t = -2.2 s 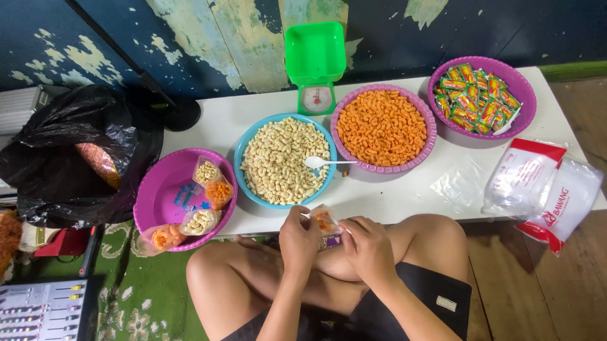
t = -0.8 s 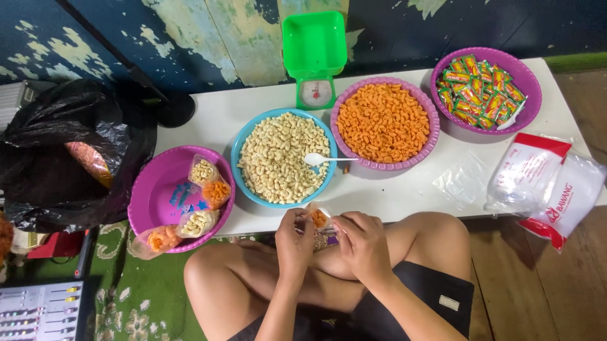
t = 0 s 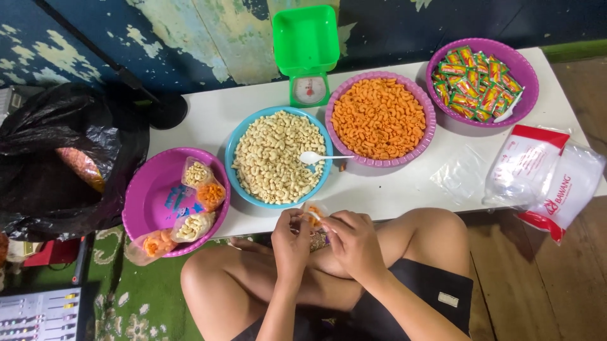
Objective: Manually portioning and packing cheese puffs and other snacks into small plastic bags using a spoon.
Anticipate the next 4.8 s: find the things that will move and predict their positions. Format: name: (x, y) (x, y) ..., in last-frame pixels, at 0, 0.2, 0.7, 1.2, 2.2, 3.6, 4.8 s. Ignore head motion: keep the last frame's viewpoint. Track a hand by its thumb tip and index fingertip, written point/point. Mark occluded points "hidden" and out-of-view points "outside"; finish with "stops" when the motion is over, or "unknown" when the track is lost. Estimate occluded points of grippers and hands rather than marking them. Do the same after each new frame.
white plastic spoon: (321, 220) (324, 217) (323, 222) (328, 219) (319, 214) (326, 202) (348, 177)
left hand: (304, 219)/(305, 215) (303, 222)/(304, 217) (304, 217)/(305, 212) (304, 217)/(305, 212) (298, 218)/(301, 213) (305, 210)/(306, 200) (296, 186)/(291, 176)
right hand: (326, 226)/(321, 221) (330, 222)/(326, 219) (327, 224)/(320, 223) (330, 221)/(325, 219) (327, 218)/(322, 216) (325, 199)/(325, 207) (355, 176)/(353, 171)

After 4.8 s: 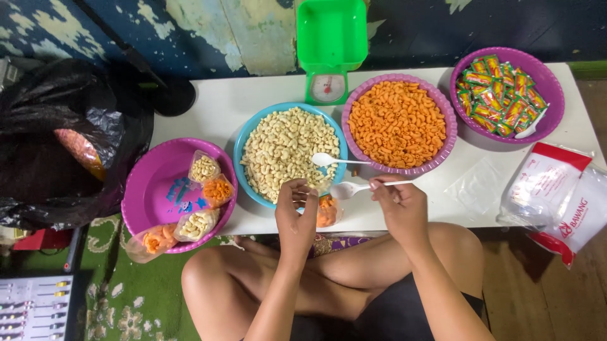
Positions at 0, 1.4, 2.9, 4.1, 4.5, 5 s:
white plastic spoon: (365, 187) (433, 140) (346, 189) (342, 196) stops
left hand: (311, 192)/(305, 181) (398, 128)/(385, 121) (276, 189)/(287, 178) (314, 198)/(313, 190) stops
right hand: (373, 186)/(371, 180) (451, 142)/(446, 142) (357, 188)/(347, 183) (342, 197)/(336, 200) stops

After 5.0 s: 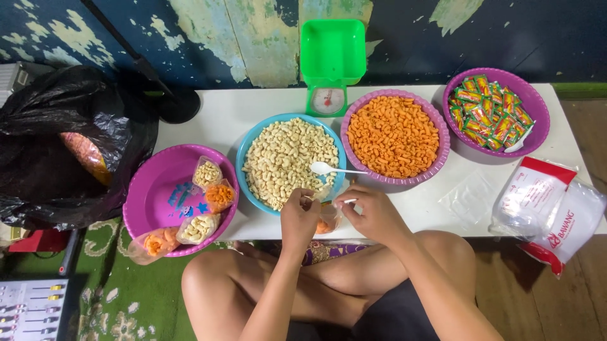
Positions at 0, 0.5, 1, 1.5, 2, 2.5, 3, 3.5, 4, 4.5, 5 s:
white plastic spoon: (341, 202) (360, 209) (367, 215) (381, 212) (440, 169) (418, 158) (423, 164) (381, 185) (347, 208) (344, 205) (352, 231)
left hand: (316, 204)/(315, 197) (295, 214)/(294, 207) (300, 218)/(300, 211) (333, 218)/(327, 202) (385, 170)/(381, 150) (389, 145)/(379, 134) (390, 150)/(383, 136) (325, 181)/(320, 164) (323, 201)/(309, 194) (317, 208)/(314, 196) (322, 226)/(318, 214)
right hand: (341, 202)/(335, 205) (374, 209)/(368, 203) (384, 218)/(378, 211) (399, 214)/(392, 209) (454, 175)/(449, 170) (426, 161)/(422, 157) (436, 166)/(431, 163) (399, 185)/(393, 183) (354, 207)/(344, 207) (343, 204)/(337, 206) (351, 233)/(347, 230)

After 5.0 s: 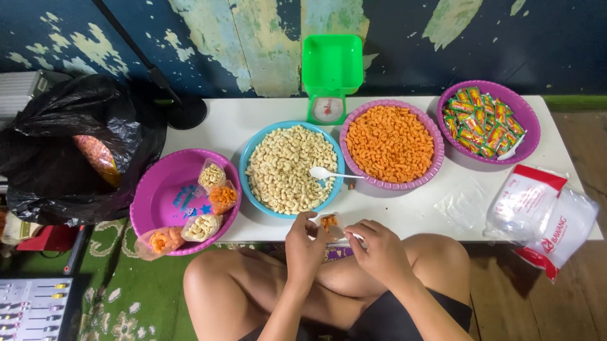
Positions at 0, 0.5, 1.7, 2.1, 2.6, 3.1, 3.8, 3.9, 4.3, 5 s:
white plastic spoon: (351, 234) (343, 240) (340, 238) (340, 239) (339, 237) (341, 236) (340, 229) (340, 227) (337, 231) (336, 233)
right hand: (350, 235)/(346, 233) (341, 239)/(337, 235) (339, 237)/(336, 235) (338, 239)/(334, 237) (336, 238)/(332, 234) (342, 237)/(335, 233) (340, 231)/(336, 226) (339, 226)/(336, 223) (339, 232)/(332, 227) (335, 234)/(329, 230)

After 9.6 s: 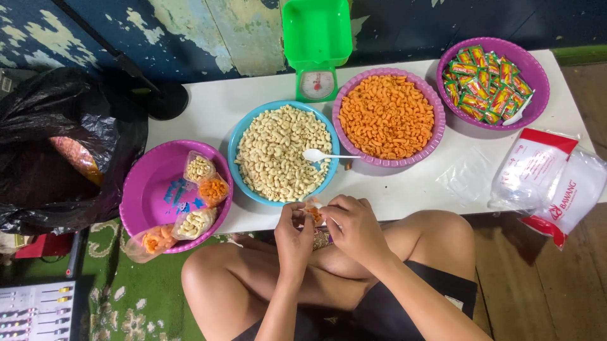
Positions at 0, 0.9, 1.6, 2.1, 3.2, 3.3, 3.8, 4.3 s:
small clear bag of cheese puffs: (314, 214) (314, 210) (315, 209) (332, 204) (330, 196) stops
white plastic spoon: (323, 210) (357, 194) (338, 192) (348, 187) (376, 158) (383, 156) (440, 147) (431, 137)
left hand: (308, 217)/(306, 206) (305, 216)/(302, 207) (304, 215)/(303, 207) (316, 203)/(313, 194) (307, 182)/(304, 174) (315, 178)/(314, 170) (386, 158)/(384, 143) (396, 134)/(380, 115)
right hand: (327, 215)/(321, 220) (366, 186)/(362, 193) (328, 199)/(333, 195) (346, 187)/(348, 187) (378, 166)/(373, 159) (387, 165)/(381, 156) (445, 153)/(444, 147) (439, 145)/(435, 138)

